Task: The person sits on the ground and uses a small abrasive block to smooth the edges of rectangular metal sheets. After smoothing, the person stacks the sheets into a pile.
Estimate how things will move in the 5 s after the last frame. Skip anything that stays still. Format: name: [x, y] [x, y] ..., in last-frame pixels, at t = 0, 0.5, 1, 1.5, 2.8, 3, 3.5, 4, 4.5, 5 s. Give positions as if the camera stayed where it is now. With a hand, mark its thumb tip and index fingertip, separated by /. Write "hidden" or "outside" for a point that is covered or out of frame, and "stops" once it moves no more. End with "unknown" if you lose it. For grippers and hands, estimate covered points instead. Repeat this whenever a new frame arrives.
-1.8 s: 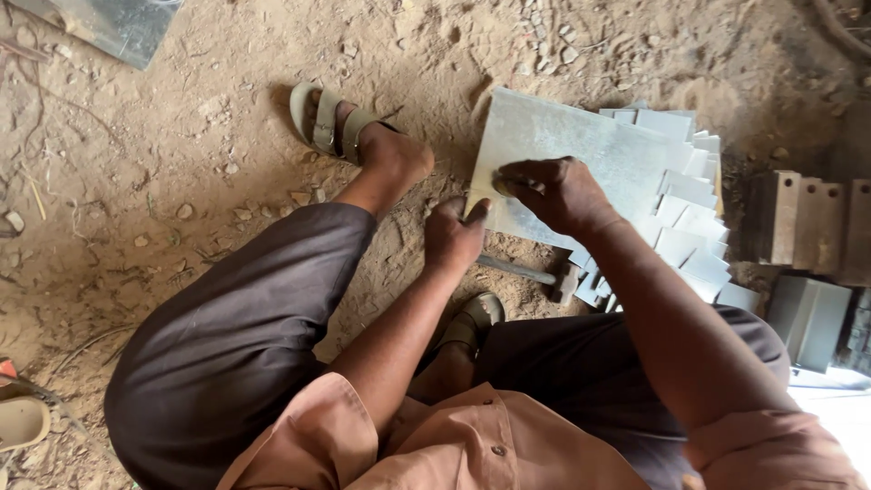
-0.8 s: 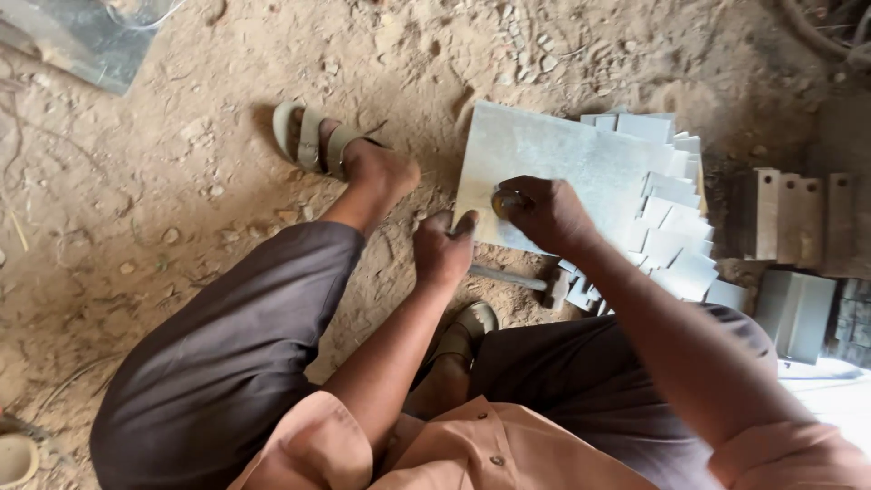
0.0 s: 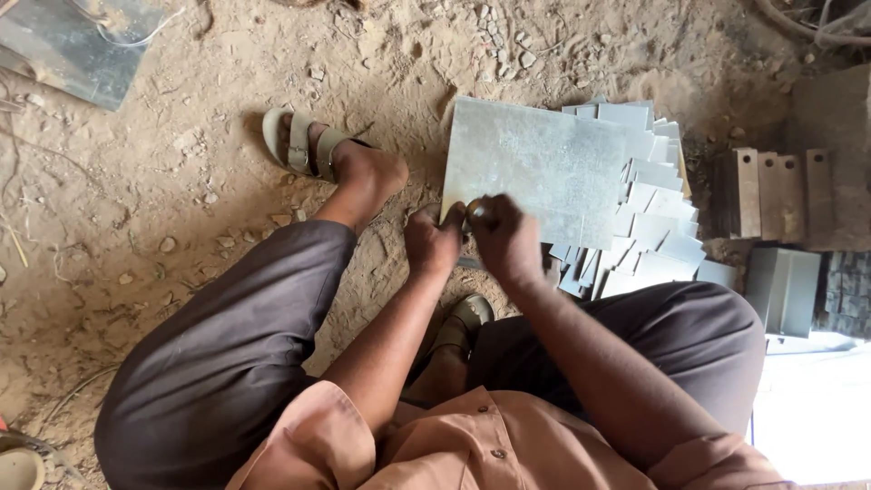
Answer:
large rectangular metal sheet: [533, 171] [529, 170] [521, 158] [548, 163] [519, 153] [524, 155] [518, 153] [514, 155] stops
small square metal template: [459, 214] [456, 206] [444, 198] [476, 224] [468, 231] [472, 231] [473, 213] [462, 221] stops
round metal washer: [479, 212] [487, 198] [477, 268] hidden hidden hidden hidden hidden hidden hidden
left hand: [459, 200]/[459, 221] [456, 196]/[458, 207] [462, 193]/[443, 194] [475, 222]/[474, 224] [454, 228]/[457, 215] [459, 225]/[461, 217] [447, 240]/[440, 224] [442, 236]/[439, 232] [440, 237]/[437, 235] [439, 237]/[435, 239]
right hand: [477, 209]/[481, 204] [484, 201]/[488, 199] [476, 273]/[479, 265] [512, 218]/[514, 231] [456, 251]/[466, 208] [458, 257]/[465, 208] [472, 237]/[478, 185] [466, 245]/[472, 202] stops

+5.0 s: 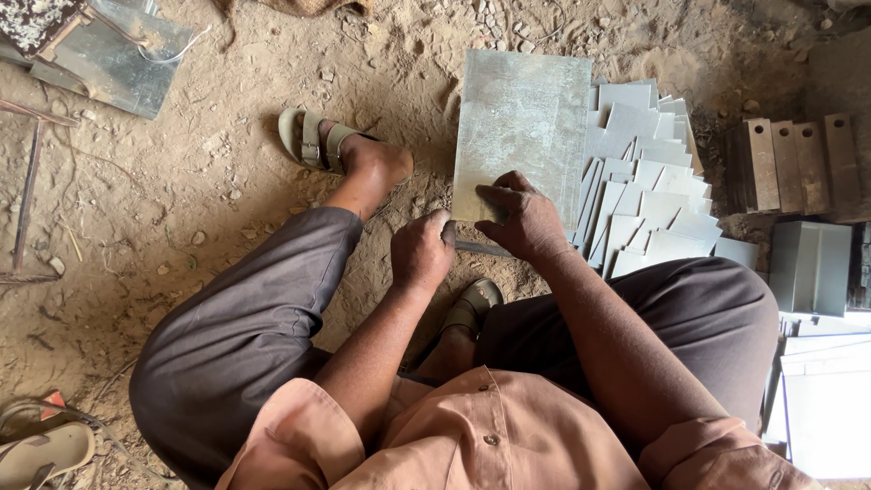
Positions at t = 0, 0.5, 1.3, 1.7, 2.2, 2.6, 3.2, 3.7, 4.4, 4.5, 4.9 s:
round metal washer: hidden hidden [495, 173] [467, 178] [469, 177] [468, 177] [485, 210] [494, 188] [582, 213] hidden hidden
left hand: [452, 223]/[449, 225] [455, 224]/[452, 222] [468, 205]/[473, 216] [465, 201]/[472, 209] [463, 199]/[468, 205] [465, 199]/[469, 204] [461, 193]/[454, 202] [468, 199]/[469, 210] [491, 199]/[466, 194] [493, 197]/[472, 189] [497, 195]/[480, 190]
right hand: [478, 229]/[479, 188] [480, 227]/[481, 187] [493, 180]/[502, 162] [470, 182]/[464, 177] [468, 181]/[456, 177] [470, 180]/[460, 175] [482, 204]/[486, 191] [497, 192]/[497, 176] [585, 196]/[581, 208] [584, 191]/[581, 204] [567, 199]/[574, 206]

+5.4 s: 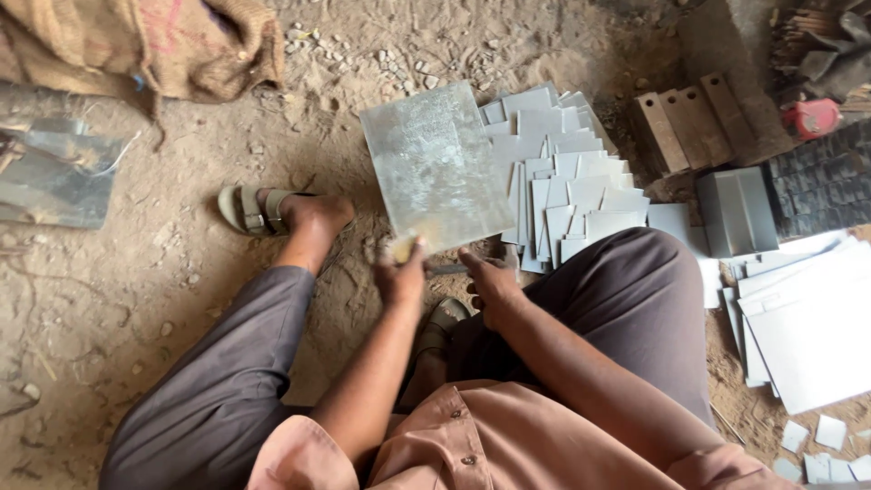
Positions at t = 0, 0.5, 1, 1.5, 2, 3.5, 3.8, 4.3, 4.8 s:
large rectangular metal sheet: [437, 169] [449, 170] [450, 187] [432, 193] [414, 195] stops
small square metal template: [401, 249] [376, 235] [393, 239] [372, 241] stops
round metal washer: hidden hidden hidden hidden hidden hidden [407, 217] [370, 221] [365, 221]
left hand: [420, 240]/[416, 238] [366, 228]/[375, 233] [387, 230]/[393, 231] [372, 240]/[361, 232] [381, 270]/[365, 253] [371, 264]/[357, 249] [379, 240]/[383, 248] stops
right hand: [468, 246]/[484, 256] [503, 211]/[514, 219] [523, 191]/[526, 187] [495, 181]/[514, 154] [376, 257]/[373, 220] [391, 251]/[392, 221] [407, 220]/[407, 199] [365, 224]/[363, 221] [364, 226]/[357, 222]

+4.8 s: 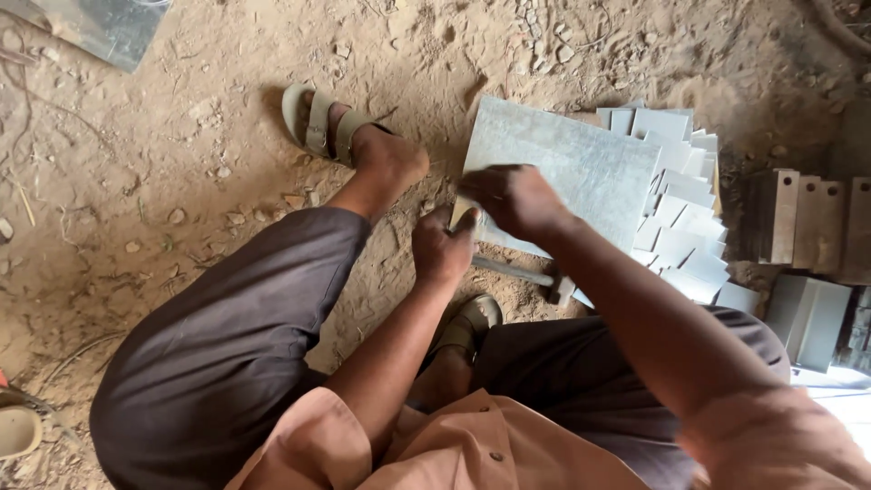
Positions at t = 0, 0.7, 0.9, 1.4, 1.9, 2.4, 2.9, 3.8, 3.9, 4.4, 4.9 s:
large rectangular metal sheet: [558, 185] [553, 185] [551, 181] [547, 177] [536, 175] [799, 381] outside [841, 439] stops
small square metal template: [467, 215] [466, 218] [466, 213] [466, 212] [464, 209] [619, 246] [610, 256] [631, 230] [643, 210] [628, 133] [637, 132]
round metal washer: [470, 189] [499, 197] [502, 205] [486, 264] hidden hidden hidden hidden hidden hidden hidden
cross-shaped metal sheet: hidden hidden hidden hidden hidden [786, 376] [786, 376] [786, 376] [782, 346] [855, 275] [695, 39]
left hand: [472, 209]/[471, 220] [471, 208]/[470, 216] [471, 205]/[469, 215] [468, 203]/[466, 213] [487, 214]/[469, 195] [623, 234]/[619, 232] [614, 242]/[610, 238] [635, 222]/[629, 218] [648, 202]/[638, 202] [626, 135]/[623, 113] [639, 140]/[630, 139]
right hand: [468, 194]/[458, 186] [491, 194]/[483, 188] [498, 199]/[502, 189] [488, 248]/[484, 247] [617, 201]/[611, 214] outside outside [755, 410]/[746, 417] [763, 400]/[751, 403] outside/[866, 350] [729, 60]/[723, 69]

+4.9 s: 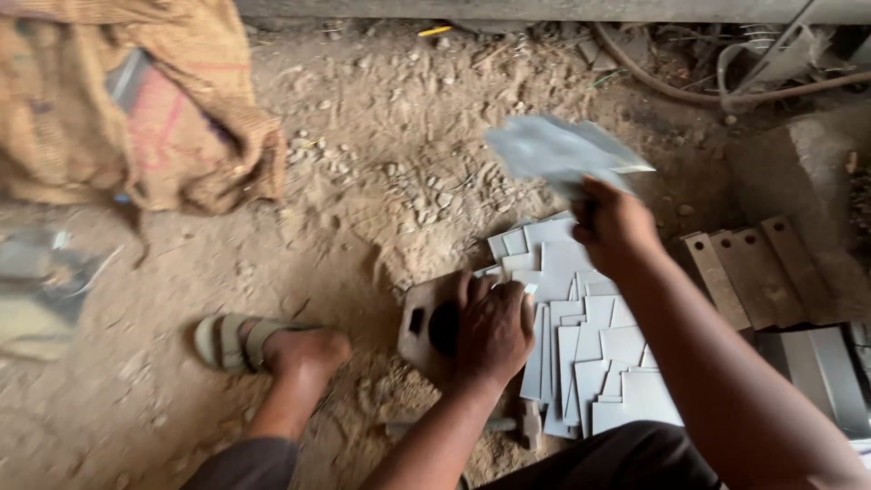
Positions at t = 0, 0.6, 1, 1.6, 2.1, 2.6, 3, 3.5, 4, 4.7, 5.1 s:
small square metal template: [524, 290] [499, 281] [483, 274] [460, 277] [522, 330] [750, 289] stops
round metal washer: hidden hidden hidden [499, 299] [529, 325] [749, 292] [736, 287] stops
cross-shaped metal sheet: [565, 152] [475, 121] [477, 103] stops
stack of cross-shaped metal sheets: hidden hidden hidden [669, 379] [669, 379] [669, 379] [669, 379] [679, 389] [680, 389] [684, 376] [616, 266]
left hand: [529, 297]/[523, 294] [516, 290]/[512, 288] [471, 266]/[474, 264] [457, 267]/[448, 266] [521, 332]/[524, 331] [535, 315]/[505, 257] [559, 323]/[533, 269] [547, 324]/[524, 270] [548, 324]/[525, 269] [544, 341]/[498, 263] [575, 331]/[486, 207]
right hand: [591, 181]/[590, 191] [470, 155]/[468, 184] [533, 238]/[524, 233] [496, 306]/[510, 297] [565, 321]/[564, 318] [778, 292]/[780, 290] [742, 416]/[747, 417] [692, 425]/[726, 411] [686, 412]/[725, 409] [707, 379]/[716, 368] [708, 313]/[720, 294]

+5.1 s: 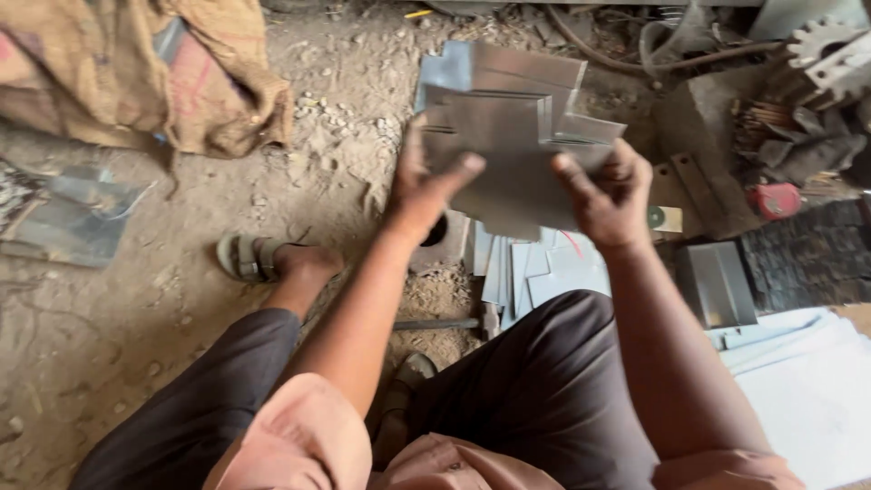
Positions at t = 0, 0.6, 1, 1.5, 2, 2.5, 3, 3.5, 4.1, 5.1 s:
stack of cross-shaped metal sheets: [514, 147] [435, 212] [451, 216] [459, 222] [472, 199] [490, 194] [460, 99] [446, 98] stops
left hand: [478, 169]/[433, 115] [428, 225]/[380, 190] [432, 232]/[403, 203] [447, 245]/[412, 208] [446, 224]/[425, 201] [446, 182]/[427, 189] [462, 202]/[433, 181] [461, 194]/[432, 177] [459, 198]/[434, 180] [467, 203]/[439, 185]
right hand: [561, 161]/[567, 148] [477, 212]/[485, 209] [495, 211]/[500, 200] [504, 222]/[513, 205] [505, 208]/[514, 187] [543, 192]/[555, 200] [503, 98]/[519, 102] [482, 99]/[494, 102] [478, 137]/[506, 141] [610, 231]/[613, 233]

